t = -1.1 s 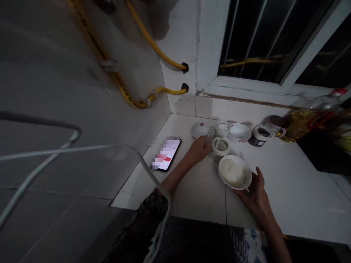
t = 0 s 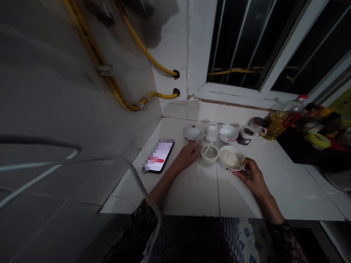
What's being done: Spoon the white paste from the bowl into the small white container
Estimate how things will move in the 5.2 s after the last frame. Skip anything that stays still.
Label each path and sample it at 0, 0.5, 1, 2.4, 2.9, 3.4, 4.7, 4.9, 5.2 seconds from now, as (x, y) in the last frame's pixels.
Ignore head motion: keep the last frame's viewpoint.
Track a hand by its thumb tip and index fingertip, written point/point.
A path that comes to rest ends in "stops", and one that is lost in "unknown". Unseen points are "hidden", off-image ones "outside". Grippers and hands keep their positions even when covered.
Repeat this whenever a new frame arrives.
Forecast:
small white spoon: (239, 166) (239, 167) (235, 162) (236, 156) stops
left hand: (198, 151)/(202, 150) (200, 149)/(203, 145) (200, 147)/(203, 146) (201, 144)/(204, 142) stops
right hand: (235, 172)/(242, 165) (240, 172)/(246, 164) (235, 165)/(239, 160) (245, 150)/(241, 154) (246, 150)/(245, 158) (249, 149)/(246, 157) stops

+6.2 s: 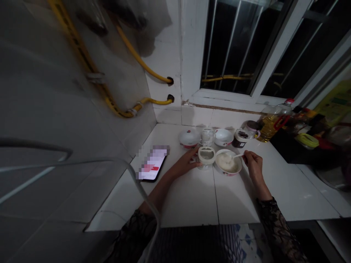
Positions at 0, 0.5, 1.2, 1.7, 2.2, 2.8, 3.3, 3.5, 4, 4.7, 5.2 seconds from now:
small white spoon: (235, 156) (232, 151) (228, 149) (231, 153) (229, 149) (224, 147) (226, 154) (229, 153) (232, 152) (221, 150) (233, 150)
left hand: (202, 163)/(203, 148) (198, 158)/(198, 151) (202, 161)/(202, 155) stops
right hand: (244, 150)/(244, 159) (240, 144)/(239, 154) (238, 144)/(236, 151) (237, 146)/(237, 154) (236, 141)/(235, 150) (234, 144)/(232, 152) (232, 147)/(233, 155) (236, 146)/(235, 154) (239, 144)/(239, 152) (231, 147)/(228, 153) (242, 145)/(240, 151)

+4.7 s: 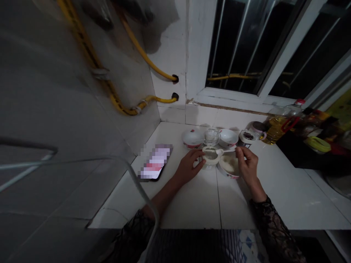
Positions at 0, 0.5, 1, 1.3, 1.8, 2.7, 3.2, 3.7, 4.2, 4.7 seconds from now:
small white spoon: (226, 151) (238, 152) (233, 157) (235, 157) (237, 156) (237, 157) (236, 157) (237, 153) (216, 153) (232, 153)
right hand: (237, 148)/(233, 155) (248, 147)/(245, 153) (240, 150)/(238, 158) (243, 149)/(242, 157) (244, 149)/(243, 157) (245, 149)/(245, 157) (244, 149)/(243, 158) (246, 146)/(247, 155) (222, 153)/(220, 158) (239, 148)/(238, 156)

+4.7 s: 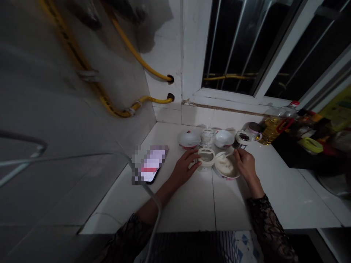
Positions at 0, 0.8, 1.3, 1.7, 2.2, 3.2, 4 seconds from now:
small white spoon: (228, 155) (233, 154) (213, 155) (235, 154) (231, 157) (213, 156) (226, 156)
right hand: (234, 150)/(233, 157) (240, 147)/(239, 156) (220, 158)/(217, 162) (245, 149)/(243, 157) (241, 150)/(239, 158) (221, 154)/(219, 160) (233, 151)/(232, 159)

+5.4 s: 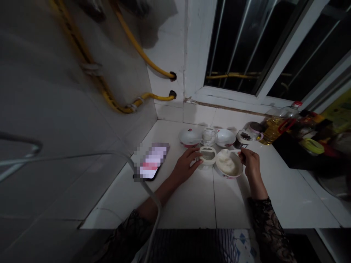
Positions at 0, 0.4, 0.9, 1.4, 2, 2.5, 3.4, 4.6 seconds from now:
small white spoon: (233, 152) (216, 154) (227, 155) (231, 156) (234, 154) (223, 153) (233, 158) (231, 150)
right hand: (241, 145)/(239, 155) (225, 154)/(222, 160) (235, 151)/(233, 158) (239, 150)/(237, 158) (240, 146)/(239, 155) (234, 151)/(231, 157) (243, 151)/(241, 159) (240, 145)/(237, 155)

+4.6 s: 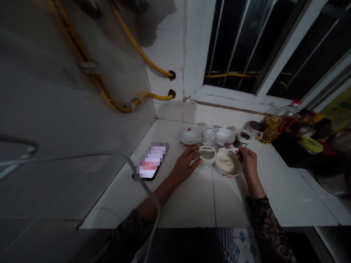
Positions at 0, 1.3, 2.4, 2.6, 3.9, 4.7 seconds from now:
small white spoon: (230, 150) (229, 156) (226, 151) (234, 154) (226, 151) (229, 158)
right hand: (240, 145)/(237, 154) (236, 151)/(234, 158) (237, 149)/(234, 156) (245, 149)/(243, 156) (237, 145)/(234, 155) (237, 153)/(236, 161)

